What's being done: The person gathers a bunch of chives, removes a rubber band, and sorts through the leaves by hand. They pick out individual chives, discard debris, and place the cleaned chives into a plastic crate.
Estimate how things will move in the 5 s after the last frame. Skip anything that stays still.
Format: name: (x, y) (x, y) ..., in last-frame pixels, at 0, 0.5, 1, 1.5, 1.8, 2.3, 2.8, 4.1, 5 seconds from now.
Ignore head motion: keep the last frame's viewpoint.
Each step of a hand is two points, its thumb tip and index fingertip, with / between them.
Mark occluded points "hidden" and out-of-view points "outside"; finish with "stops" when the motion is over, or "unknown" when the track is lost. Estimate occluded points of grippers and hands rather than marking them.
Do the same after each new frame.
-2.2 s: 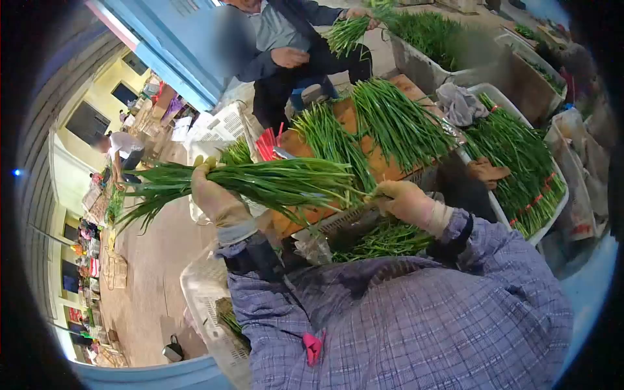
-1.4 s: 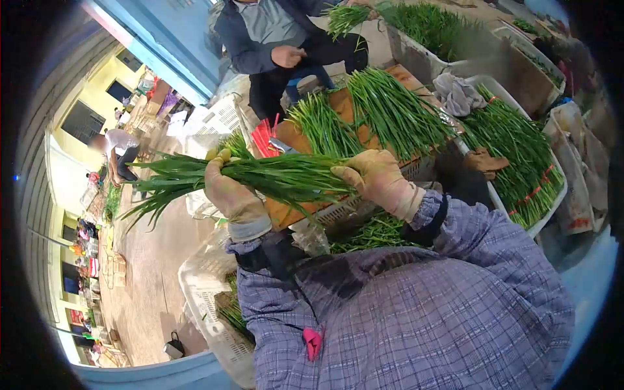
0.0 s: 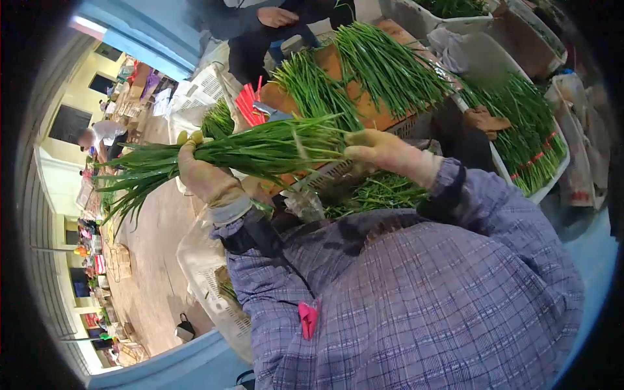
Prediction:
bunch of green chives: (234, 153) (237, 159) (238, 163) (231, 194) (232, 190) (230, 193) (226, 189) (244, 195) (241, 205)
left hand: (188, 140)/(192, 132) (193, 144)/(189, 128) (191, 149)/(193, 141) (172, 196)/(162, 179) (177, 190)/(169, 173) (171, 194)/(164, 176) (172, 196)/(164, 179) (174, 204)/(168, 196) (173, 212)/(165, 206)
right hand: (350, 155)/(353, 153) (367, 131)/(360, 120) (394, 89)/(381, 96) (371, 170)/(356, 146) (328, 188)/(315, 178) (349, 200)/(346, 180) (352, 166)/(356, 155) (342, 161)/(338, 155) (378, 157)/(374, 149)

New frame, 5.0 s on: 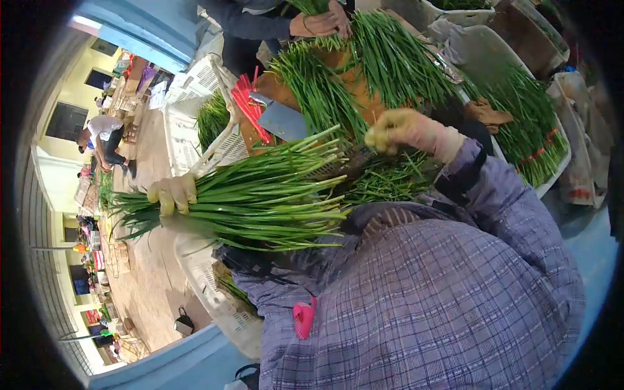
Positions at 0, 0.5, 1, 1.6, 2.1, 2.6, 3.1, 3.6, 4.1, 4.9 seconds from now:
bunch of green chives: (236, 200) (244, 197) (243, 197) (244, 198) (247, 191) (248, 191) (245, 192) (250, 188) stops
left hand: (165, 209)/(157, 204) (172, 204)/(163, 193) (168, 204)/(159, 198) (173, 207)/(164, 201) (178, 196)/(174, 185) (178, 202)/(170, 188) (177, 207)/(170, 196) (184, 194)/(177, 176) (176, 203)/(175, 200) (188, 195)/(179, 182)
right hand: (378, 149)/(374, 141) (339, 156)/(326, 142) (348, 126)/(340, 125) (360, 141)/(355, 144) (339, 161)/(339, 156) (345, 154)/(340, 156) (357, 157)/(347, 154) (333, 167)/(328, 163) (369, 135)/(361, 137) (344, 157)/(328, 147)

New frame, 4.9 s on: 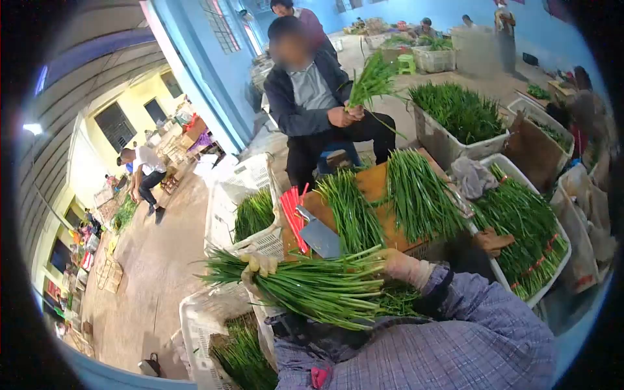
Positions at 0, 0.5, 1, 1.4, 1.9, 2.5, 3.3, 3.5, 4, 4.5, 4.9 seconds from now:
bunch of green chives: (297, 283) (290, 290) (271, 273) (280, 277) (267, 275) (271, 268) (270, 266) (270, 264) (275, 267) (273, 272) (275, 275)
left hand: (246, 270)/(244, 258) (244, 272)/(245, 266) (217, 263)/(226, 259) (227, 264)/(233, 262) (216, 273)/(229, 263) (221, 261)/(235, 254) (232, 253)/(241, 251) (231, 253)/(237, 248) (246, 253)/(250, 252) (247, 260)/(252, 253) (250, 264)/(255, 259)
right hand: (368, 275)/(358, 266) (369, 277)/(360, 269) (396, 286)/(392, 271) (353, 279)/(345, 268) (374, 263)/(371, 269) (351, 264)/(348, 252) (355, 265)/(350, 254) (345, 263)/(340, 253) (340, 261)/(337, 249) (348, 261)/(342, 258) (349, 272)/(343, 269)

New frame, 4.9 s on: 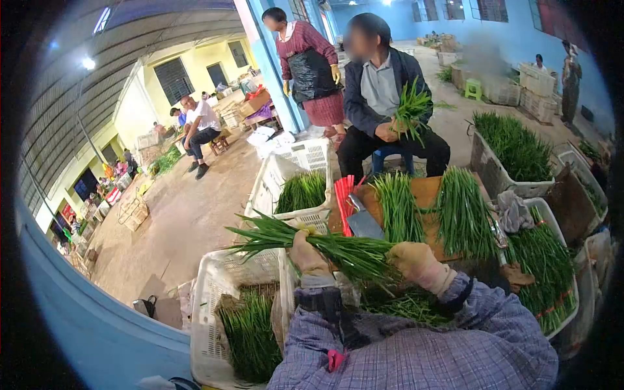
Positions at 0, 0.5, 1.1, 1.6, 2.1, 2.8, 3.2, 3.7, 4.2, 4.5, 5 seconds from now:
bunch of green chives: (322, 248) (324, 249) (311, 249) (326, 266) (317, 266) (412, 265) (387, 261) (373, 254) (357, 281) (364, 286) (361, 286)
left hand: (302, 231)/(308, 228) (304, 233)/(309, 227) (282, 229)/(287, 229) (307, 249)/(308, 245) (301, 250)/(299, 244) (403, 271)/(417, 256) (399, 304)/(404, 301) (377, 287)/(378, 273) (362, 315)/(365, 305) stops
right hand: (395, 261)/(390, 257) (410, 260)/(409, 256) (422, 297)/(419, 284) (448, 265)/(443, 274) (437, 284)/(445, 272) (410, 256)/(392, 277) (383, 268)/(373, 270) (363, 274)/(359, 258) (385, 261)/(383, 244) (395, 244)/(398, 241) (418, 260)/(414, 248)

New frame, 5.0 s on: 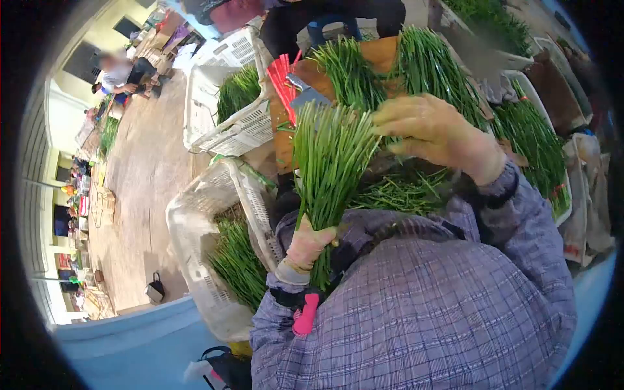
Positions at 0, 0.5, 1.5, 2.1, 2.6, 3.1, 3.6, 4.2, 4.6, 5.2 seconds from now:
bunch of green chives: (327, 190) (336, 190) (323, 195) (326, 195) (327, 195) (332, 196) (335, 193) (335, 196) (343, 202) (345, 199)
left hand: (341, 230)/(338, 212) (351, 237)/(343, 216) (338, 237)/(340, 224) (334, 243)/(340, 230) (345, 238)/(345, 224) (348, 238)/(341, 218) (350, 234)/(350, 224) (345, 238)/(345, 224) (350, 245)/(350, 231) (350, 240)/(349, 225)
right hand: (396, 149)/(386, 131) (361, 153)/(351, 136) (388, 167)/(388, 153) (405, 118)/(396, 126) (390, 158)/(374, 137) (362, 154)/(364, 141) (380, 114)/(386, 109) (404, 136)/(397, 120) (379, 152)/(374, 139) (378, 135)/(378, 125)

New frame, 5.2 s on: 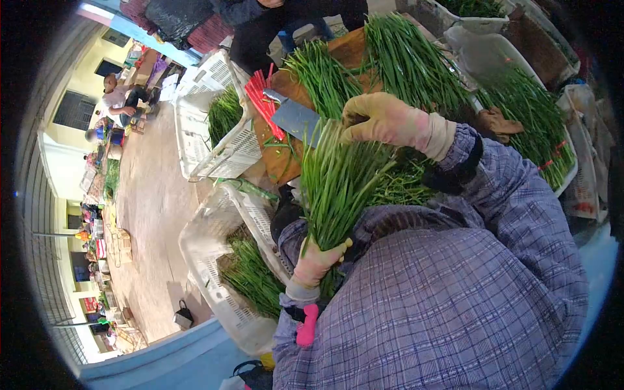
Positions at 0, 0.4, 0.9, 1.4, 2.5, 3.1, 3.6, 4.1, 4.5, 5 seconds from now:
bunch of green chives: (333, 205) (333, 205) (337, 205) (345, 210) (332, 216) (326, 215) (319, 213) (317, 215) (314, 214) (299, 219)
left hand: (345, 244)/(343, 229) (344, 244)/(342, 230) (348, 245)/(343, 228) (343, 245)/(347, 223) (338, 256)/(330, 236) (334, 258)/(330, 242) (331, 259)/(330, 245) (333, 259)/(330, 240) (328, 260)/(328, 248) (312, 262)/(317, 247)
right hand: (344, 140)/(346, 128) (369, 92)/(365, 91) (350, 145)/(350, 133) (375, 164)/(372, 148) (337, 133)/(325, 111) (355, 99)/(349, 98) (340, 82)/(345, 93) (351, 170)/(350, 147) (366, 110)/(360, 100) (379, 156)/(379, 152)

